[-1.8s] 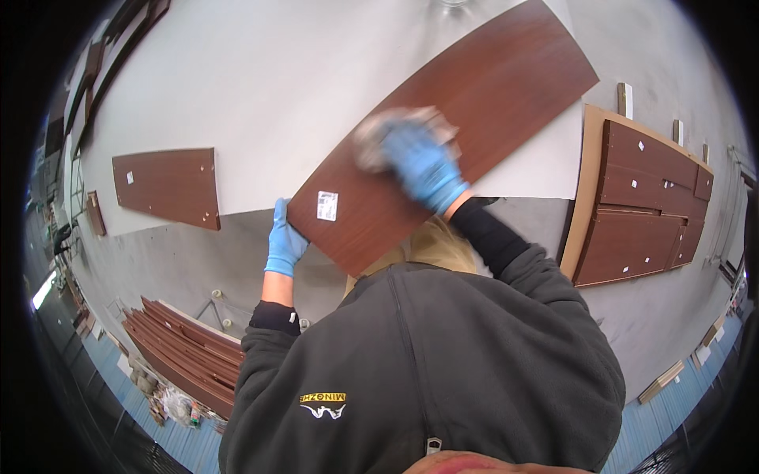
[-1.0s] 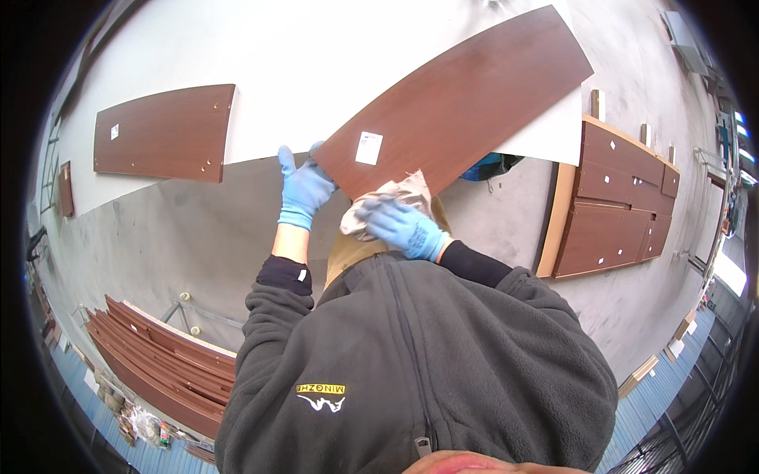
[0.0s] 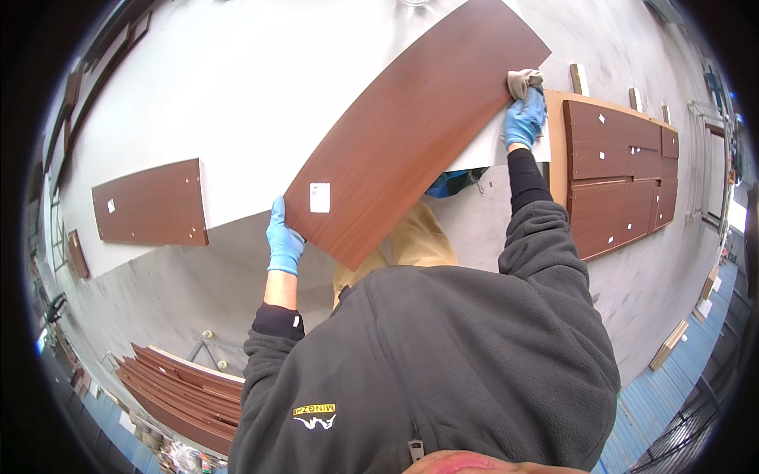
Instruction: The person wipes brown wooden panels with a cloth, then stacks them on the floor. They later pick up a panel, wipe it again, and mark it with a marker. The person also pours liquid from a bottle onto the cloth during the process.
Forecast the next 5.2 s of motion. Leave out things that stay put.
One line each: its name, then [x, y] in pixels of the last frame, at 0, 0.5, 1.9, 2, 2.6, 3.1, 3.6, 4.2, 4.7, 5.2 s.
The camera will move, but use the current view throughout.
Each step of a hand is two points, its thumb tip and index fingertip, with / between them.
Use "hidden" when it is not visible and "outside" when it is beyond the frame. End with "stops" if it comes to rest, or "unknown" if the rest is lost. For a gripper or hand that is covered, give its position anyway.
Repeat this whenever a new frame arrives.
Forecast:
long brown wooden panel with white label: [415, 124] [386, 104] [608, 266] [601, 278] [602, 321] [618, 340] [640, 321] [661, 294] [672, 268] [670, 233]
crumpled beige cloth: [524, 85] [527, 93] [526, 108] [526, 108] [526, 108] hidden hidden hidden hidden hidden
left hand: [279, 199]/[288, 194] [211, 181]/[229, 174] [564, 181]/[558, 175] [579, 187]/[570, 188] [608, 264]/[602, 263] [632, 341]/[620, 341] [643, 317]/[641, 318] [665, 298]/[663, 296] [671, 279]/[671, 278] [666, 245]/[666, 245]
right hand: [519, 99]/[529, 84] [505, 111]/[530, 91] [610, 297]/[609, 286] [603, 305]/[604, 295] [597, 337]/[594, 335] [607, 346]/[606, 342] [636, 326]/[634, 324] [657, 307]/[654, 304] [671, 273]/[670, 271] [669, 239]/[669, 238]

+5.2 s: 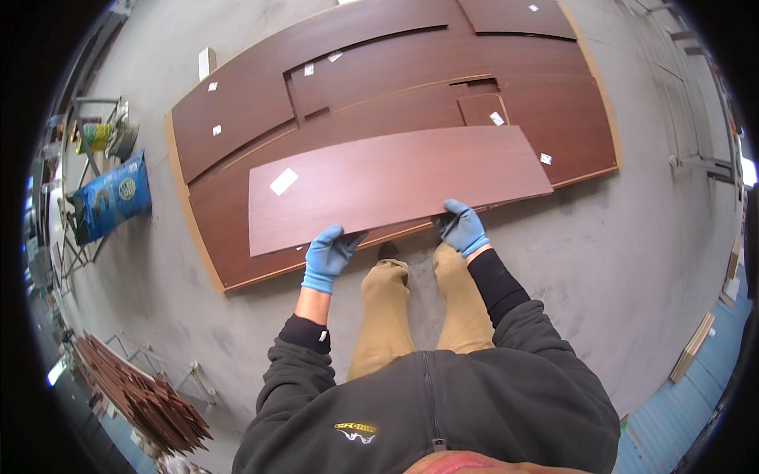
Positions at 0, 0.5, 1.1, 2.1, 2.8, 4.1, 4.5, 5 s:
long brown wooden panel with white label: [397, 180] [401, 141] [388, 84] [370, 76] [367, 80] [366, 80] [363, 79] [356, 84]
left hand: [334, 229]/[338, 227] [357, 178]/[363, 170] [373, 154]/[347, 148] unknown
right hand: [448, 202]/[447, 199] [437, 155]/[439, 154] [407, 94]/[408, 93] [401, 82]/[402, 81] [358, 101]/[359, 83] [359, 107]/[362, 91] stops

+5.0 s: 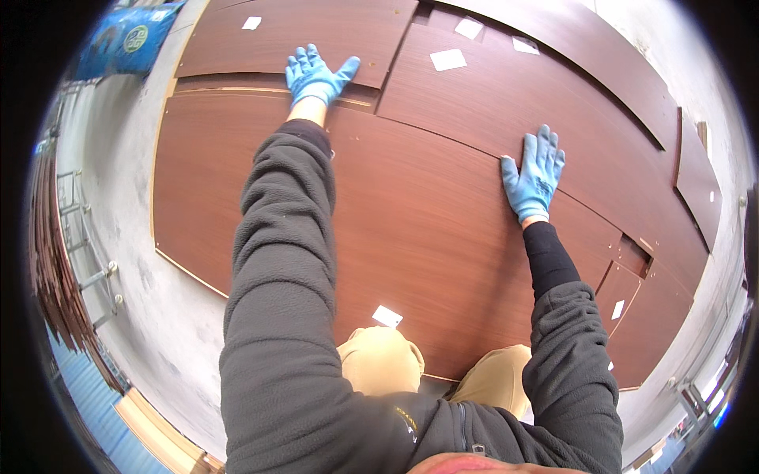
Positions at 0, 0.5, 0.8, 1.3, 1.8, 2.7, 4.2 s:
wide brown wooden panel with white label: [302, 33] [297, 43] [294, 49] [294, 50] [294, 52] [290, 53] [292, 44]

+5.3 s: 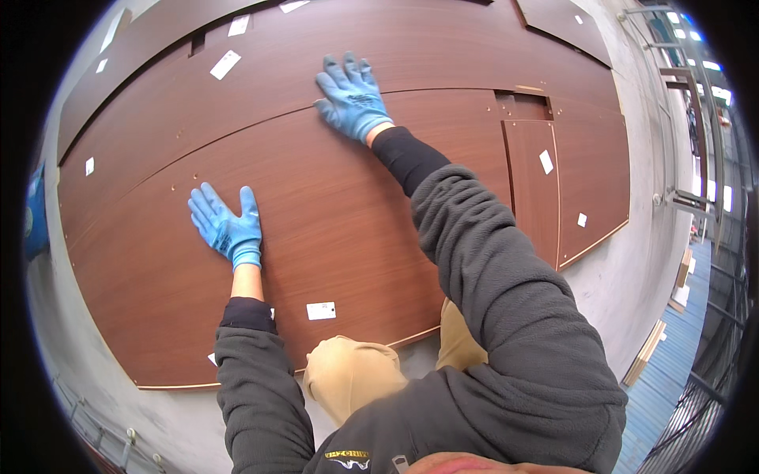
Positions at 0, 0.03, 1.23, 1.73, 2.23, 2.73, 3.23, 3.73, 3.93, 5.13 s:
wide brown wooden panel with white label: [125, 140] [125, 140] [125, 140] [125, 140] [125, 140] [125, 140] [125, 140] [125, 140] [125, 140] [114, 169]
left hand: [246, 188]/[202, 183] [246, 188]/[202, 183] outside outside outside outside outside unknown
right hand: [316, 101]/[320, 75] [314, 100]/[319, 75] [523, 438]/[516, 419] outside/[462, 466] outside outside unknown

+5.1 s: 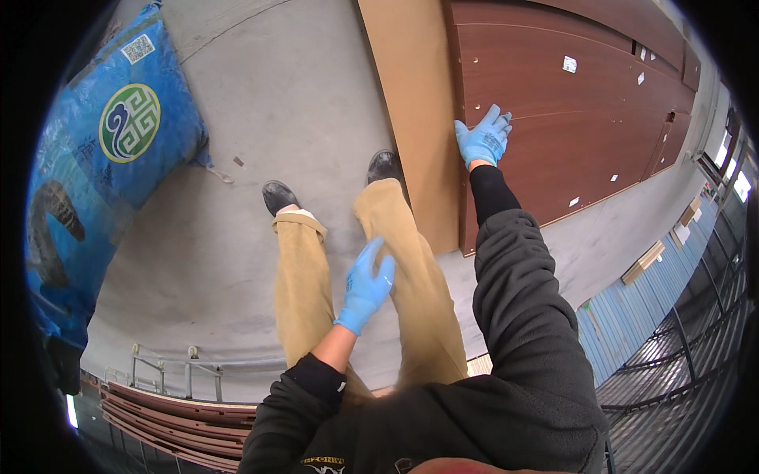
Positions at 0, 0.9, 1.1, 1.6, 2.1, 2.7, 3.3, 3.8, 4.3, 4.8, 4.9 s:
left hand: [390, 260]/[379, 242] [398, 252]/[388, 236] [400, 252]/[391, 238] [402, 252]/[391, 235] [402, 253]/[393, 236] [394, 254]/[385, 235] [375, 246]/[367, 229] [244, 313]/[236, 291] [225, 387]/[228, 372] [146, 395]/[143, 380] [144, 393]/[143, 381]
right hand: [457, 125]/[497, 108] [460, 123]/[500, 108] [457, 122]/[499, 104] [459, 114]/[499, 96] [461, 116]/[502, 98] [460, 114]/[506, 101] [452, 147]/[492, 124] [401, 297]/[413, 260] [324, 342]/[345, 302] unknown

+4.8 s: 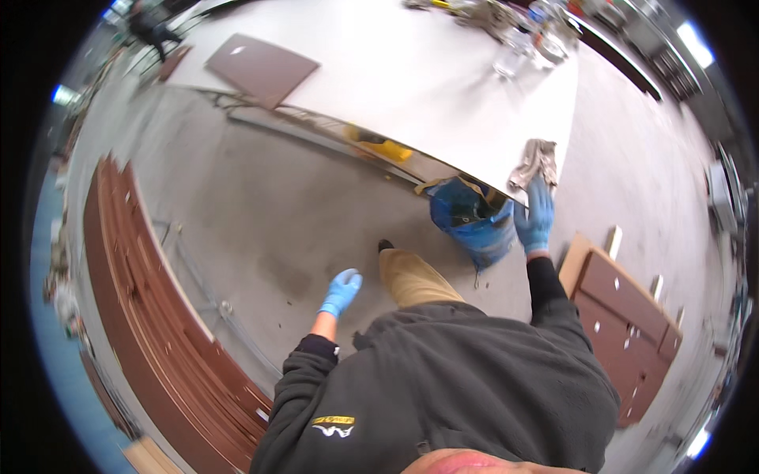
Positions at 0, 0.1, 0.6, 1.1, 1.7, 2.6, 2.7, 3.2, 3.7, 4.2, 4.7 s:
crumpled beige cloth: [535, 165] [535, 163] [517, 162] [452, 99] [307, 96] [407, 88] [408, 89] [300, 61] [249, 87] [258, 74] [444, 109]
brown wooden panel with label and drilled holes: [261, 69] [261, 69] [261, 69] [261, 66] [259, 44] [317, 66] [318, 66] [293, 57] [271, 52] [286, 58] [298, 63]
left hand: [359, 277]/[355, 271] [332, 271]/[328, 267] [258, 160]/[263, 167] [275, 108]/[282, 114] [254, 83]/[265, 89] [356, 117]/[356, 124] [314, 92]/[315, 90] [298, 104]/[284, 87] [291, 114]/[297, 107] [238, 80]/[238, 74] [255, 92]/[250, 81]
right hand: [518, 202]/[530, 184] [520, 172]/[547, 157] [509, 164]/[519, 159] [447, 104]/[453, 94] [307, 103]/[297, 96] [402, 99]/[409, 85] [401, 101]/[413, 86] [296, 69]/[298, 58] [252, 95]/[243, 88] [258, 81]/[253, 72] [434, 106]/[450, 103]

